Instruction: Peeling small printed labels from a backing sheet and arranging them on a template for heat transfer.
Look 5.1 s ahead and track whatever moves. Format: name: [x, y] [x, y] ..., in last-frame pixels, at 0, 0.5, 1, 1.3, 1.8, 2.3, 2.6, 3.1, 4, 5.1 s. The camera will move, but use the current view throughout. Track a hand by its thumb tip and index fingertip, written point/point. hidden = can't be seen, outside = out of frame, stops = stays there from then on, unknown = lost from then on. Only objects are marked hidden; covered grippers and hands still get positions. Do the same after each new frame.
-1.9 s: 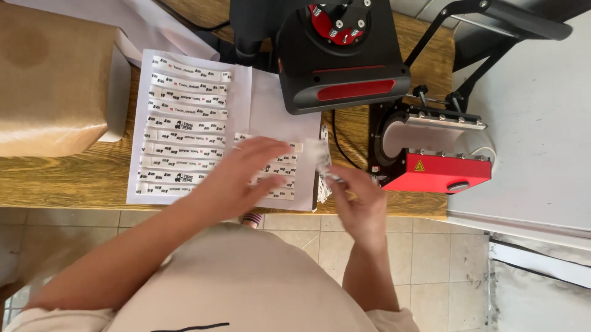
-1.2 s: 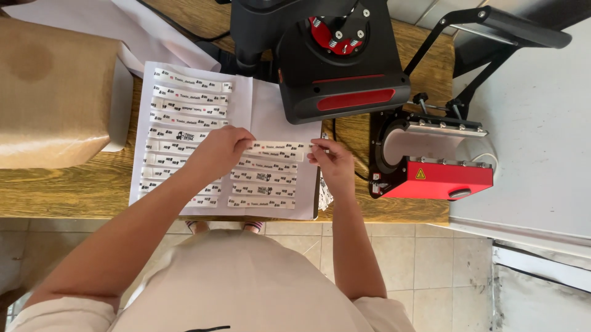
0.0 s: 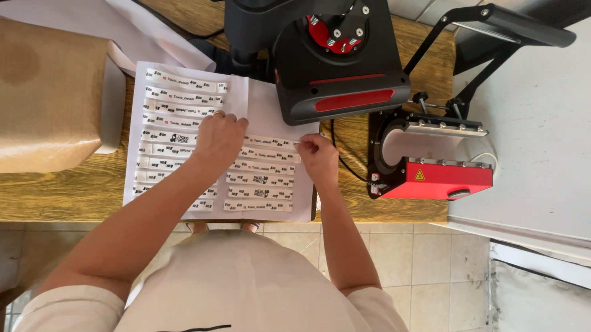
white printed label strip: hidden hidden [334, 173] [310, 190] [287, 181] [284, 162] [277, 132] stops
left hand: [234, 134]/[236, 131] [208, 157]/[204, 144] [246, 182]/[250, 170] [308, 203]/[306, 193] [280, 191]/[279, 196] [254, 166]/[263, 166] [245, 125]/[247, 124] [239, 121]/[238, 114] [237, 152]/[234, 139] [265, 182]/[268, 167]
right hand: [300, 147]/[302, 141] [340, 194]/[344, 188] [345, 181]/[341, 173] [312, 181]/[318, 157] [324, 115]/[347, 96] [315, 158]/[316, 151] [309, 136]/[313, 133] [302, 133]/[310, 130] [323, 187]/[328, 172] [349, 175]/[349, 166]

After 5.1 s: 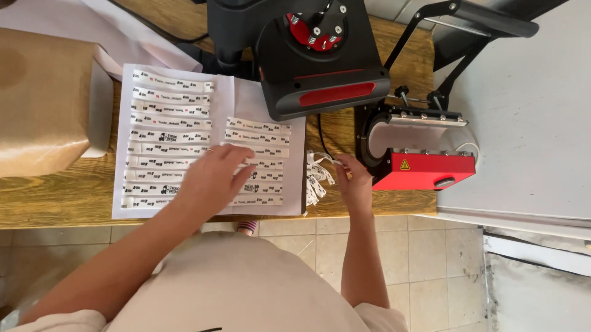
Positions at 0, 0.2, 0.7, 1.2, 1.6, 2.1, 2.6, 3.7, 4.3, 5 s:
white printed label strip: [326, 159] [309, 168] [281, 145] [269, 124] [258, 115] [255, 114] stops
white printed label strip: hidden hidden hidden hidden hidden hidden hidden [292, 155] [272, 119] [257, 97]
left hand: [252, 171]/[255, 157] [296, 196]/[303, 161] [248, 147]/[257, 143] [241, 122]/[241, 117] [236, 110]/[238, 109] [228, 107]/[226, 108] [233, 112]/[229, 102] [275, 158]/[281, 158] [251, 107]/[251, 102] [247, 89]/[246, 86]
right hand: [336, 166]/[335, 156] [321, 177]/[314, 169] [312, 144]/[314, 138] [300, 126]/[305, 121] [301, 121]/[307, 124] [297, 123]/[304, 126] [338, 179]/[339, 175] [310, 152]/[314, 145] [306, 122]/[312, 121] [313, 120]/[317, 125]

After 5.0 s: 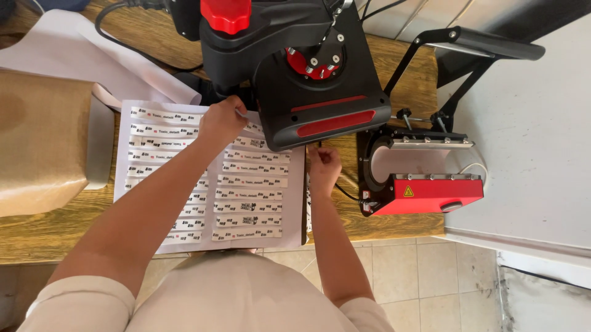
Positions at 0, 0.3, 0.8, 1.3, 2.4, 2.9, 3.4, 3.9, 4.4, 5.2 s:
brown protective sheet: [43, 141] [43, 141] [43, 141] [43, 141] [43, 141] outside outside outside outside [211, 299]
left hand: [244, 120]/[244, 116] [237, 119]/[236, 117] [229, 121]/[231, 118] [231, 123]/[225, 117] outside [0, 200]/[4, 198] outside outside outside outside/[103, 322]
right hand: [313, 147]/[317, 151] [314, 156]/[320, 162] [315, 159]/[321, 164] [317, 161]/[324, 166] [233, 208]/[229, 187] outside/[60, 132] outside unknown

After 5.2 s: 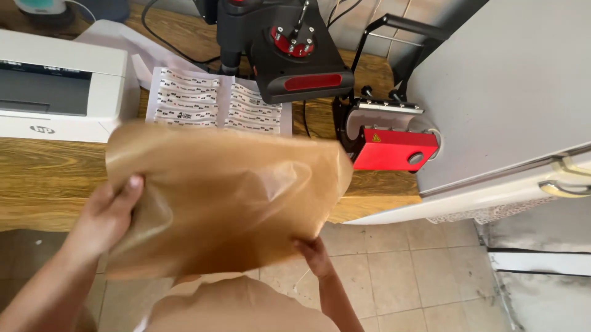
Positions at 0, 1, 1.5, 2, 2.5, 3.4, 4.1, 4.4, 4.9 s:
brown protective sheet: [226, 198] [265, 185] [264, 183] [263, 174] [250, 156] [221, 136] [217, 137] stops
left hand: [137, 175]/[153, 173] [216, 124]/[217, 104] [208, 122]/[210, 107] [212, 114]/[214, 98] [201, 98]/[202, 81] [173, 81]/[169, 66] [179, 90]/[172, 68] [217, 121]/[218, 97] [229, 124]/[235, 106]
right hand: [293, 242]/[292, 238] [343, 210]/[342, 199] [345, 202]/[343, 192] [343, 196]/[343, 187] [329, 182]/[328, 176] [301, 167]/[304, 158] [289, 158]/[303, 150] [215, 121]/[215, 107] [238, 136]/[252, 117]

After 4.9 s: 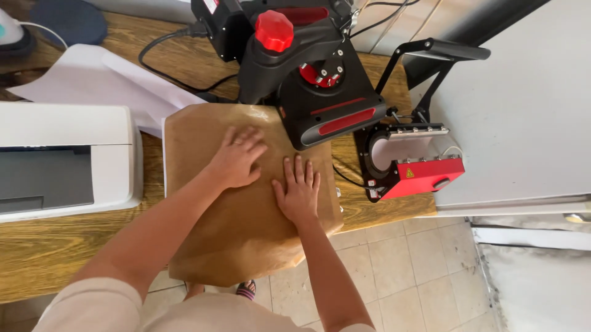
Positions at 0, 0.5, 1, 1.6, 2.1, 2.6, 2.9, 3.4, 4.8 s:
black and red heat press swing head: [328, 90] [328, 90] [328, 90] [330, 99] [316, 164] [273, 189] [270, 193] [271, 202] [264, 187]
left hand: [262, 170]/[266, 147] [229, 181]/[218, 150] [222, 201]/[209, 166] [258, 244]/[237, 216] [254, 245]/[244, 219] [211, 203]/[186, 173] [204, 199]/[181, 166] [207, 203]/[184, 171] [208, 281]/[193, 262]
right hand: [273, 183]/[286, 159] [271, 180]/[285, 156] [317, 184]/[327, 162] [324, 134]/[332, 118] [275, 197]/[277, 171] [305, 51]/[311, 12] [306, 35]/outside [314, 292]/[330, 276] [326, 96]/[330, 70]

